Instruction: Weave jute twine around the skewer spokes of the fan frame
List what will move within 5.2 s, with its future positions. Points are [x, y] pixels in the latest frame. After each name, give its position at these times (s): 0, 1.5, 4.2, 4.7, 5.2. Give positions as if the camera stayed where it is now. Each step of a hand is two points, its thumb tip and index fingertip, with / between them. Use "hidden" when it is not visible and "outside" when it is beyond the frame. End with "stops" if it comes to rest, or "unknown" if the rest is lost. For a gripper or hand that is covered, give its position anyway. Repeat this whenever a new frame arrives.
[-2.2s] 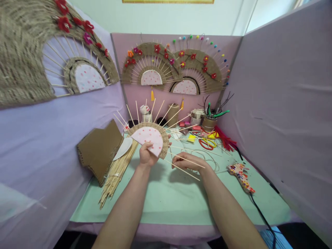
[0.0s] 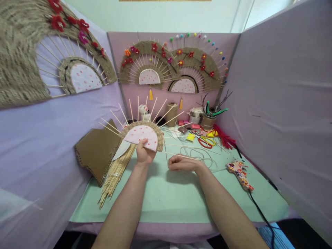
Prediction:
semicircular fan frame with skewer spokes: [143, 135] [143, 134] [159, 140] stops
loose length of jute twine: [196, 156] [189, 159] [200, 161] stops
left hand: [149, 139]/[153, 130] [150, 137]/[152, 131] [172, 147]/[175, 146] [171, 148]/[172, 149] [172, 149]/[177, 147]
right hand: [171, 167]/[175, 170] [199, 149]/[201, 151] [181, 148]/[179, 147] [182, 145]/[180, 145] [185, 143]/[186, 149]

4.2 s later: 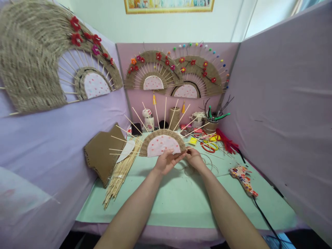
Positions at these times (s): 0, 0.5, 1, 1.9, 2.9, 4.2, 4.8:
semicircular fan frame with skewer spokes: [163, 143] [163, 143] [164, 143] [166, 144] [167, 147] [186, 119] [167, 130]
loose length of jute twine: [202, 165] [203, 166] [203, 165] [198, 161] [204, 163] [191, 156] [201, 159]
left hand: [175, 150]/[178, 149] [174, 151]/[175, 152] [175, 152]/[180, 150] [175, 150]/[182, 149] [175, 147]/[181, 149] [185, 126]/[191, 119] [181, 118]/[181, 118]
right hand: [183, 152]/[182, 151] [185, 149]/[183, 149] [188, 147]/[189, 153] [193, 172]/[190, 162] [187, 150]/[187, 151] [190, 120]/[188, 121] [181, 118]/[180, 120]

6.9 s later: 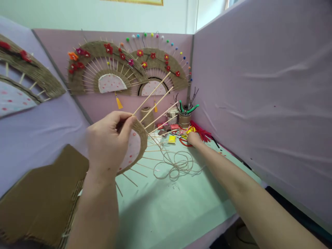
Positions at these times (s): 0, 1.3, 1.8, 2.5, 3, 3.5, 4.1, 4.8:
semicircular fan frame with skewer spokes: [130, 146] hidden [115, 145] [129, 141] [133, 146] [134, 147] [134, 148] [132, 173]
scissors with red and yellow handles: [185, 140] [185, 139] [202, 146] [152, 161] [151, 157] [151, 154] [151, 155] [186, 145]
right hand: [189, 138]/[189, 137] [189, 143]/[187, 139] [206, 149]/[207, 151] [146, 160]/[148, 165] [145, 151]/[147, 159] [145, 147]/[148, 156] [144, 150]/[148, 160] [190, 147]/[190, 146]

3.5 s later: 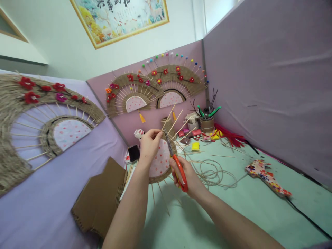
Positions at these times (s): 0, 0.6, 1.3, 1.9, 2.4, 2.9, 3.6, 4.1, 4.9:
semicircular fan frame with skewer spokes: [160, 158] [160, 159] [160, 182] [172, 187] [170, 188] [174, 190] [196, 215] [202, 219] [187, 207]
loose length of jute twine: [211, 174] [211, 174] [211, 174] [211, 174] [203, 176] [203, 174] [209, 175] stops
scissors with red and yellow handles: [176, 165] [176, 166] [213, 152] [216, 153] stops
floral-patterned glue gun: [266, 176] [266, 176] [266, 176] [266, 176] [266, 176] [266, 176] [266, 176] [269, 175] [321, 157]
left hand: [162, 132]/[164, 133] [161, 133]/[161, 133] [152, 154]/[150, 153] [157, 164]/[156, 166] [155, 164]/[153, 167] [159, 165]/[157, 167] [184, 180]/[184, 175] [191, 187]/[187, 172] [179, 186]/[171, 168]
right hand: [169, 159]/[173, 167] [169, 162]/[174, 171] [218, 154]/[219, 153] [205, 147]/[202, 145] [213, 136]/[212, 143] [197, 161]/[196, 159] [234, 187]/[231, 186] [267, 179]/[274, 171] [318, 164]/[321, 171]

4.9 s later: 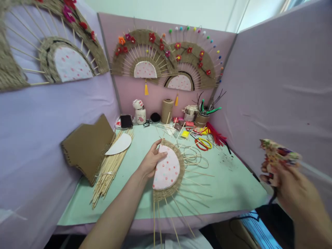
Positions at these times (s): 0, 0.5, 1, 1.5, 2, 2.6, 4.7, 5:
semicircular fan frame with skewer spokes: [168, 169] [176, 182] [177, 183] [177, 184] [177, 183] [178, 183] [171, 177] [163, 167]
floral-patterned glue gun: [277, 156] [207, 161] [199, 159] [199, 158] [199, 157] [200, 157] hidden [232, 168]
left hand: [168, 153]/[163, 140] [179, 164]/[172, 145] [180, 165]/[173, 145] [180, 165]/[174, 145] [180, 165]/[174, 145] [181, 165]/[175, 145] [171, 158]/[164, 142] [162, 150]/[155, 136]
right hand: [272, 161]/[270, 167] [202, 168]/[206, 181] [195, 165]/[200, 177] [196, 165]/[202, 181] [195, 163]/[202, 181] [197, 163]/[205, 183] unknown

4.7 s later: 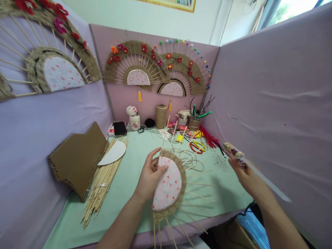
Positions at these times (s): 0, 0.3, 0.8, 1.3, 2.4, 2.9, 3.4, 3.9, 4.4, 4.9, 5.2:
semicircular fan frame with skewer spokes: [169, 184] [160, 175] [168, 184] [166, 187] [169, 198] [173, 196] [165, 146] [168, 144] [171, 144] stops
left hand: [168, 165]/[159, 148] [158, 156]/[150, 143] [167, 163]/[159, 147] [165, 165]/[157, 150] [164, 165]/[165, 158] [165, 152]/[162, 150] [148, 120]/[146, 120] [146, 135]/[145, 136] [141, 144]/[144, 144] [143, 146]/[144, 147] [143, 146]/[142, 144]

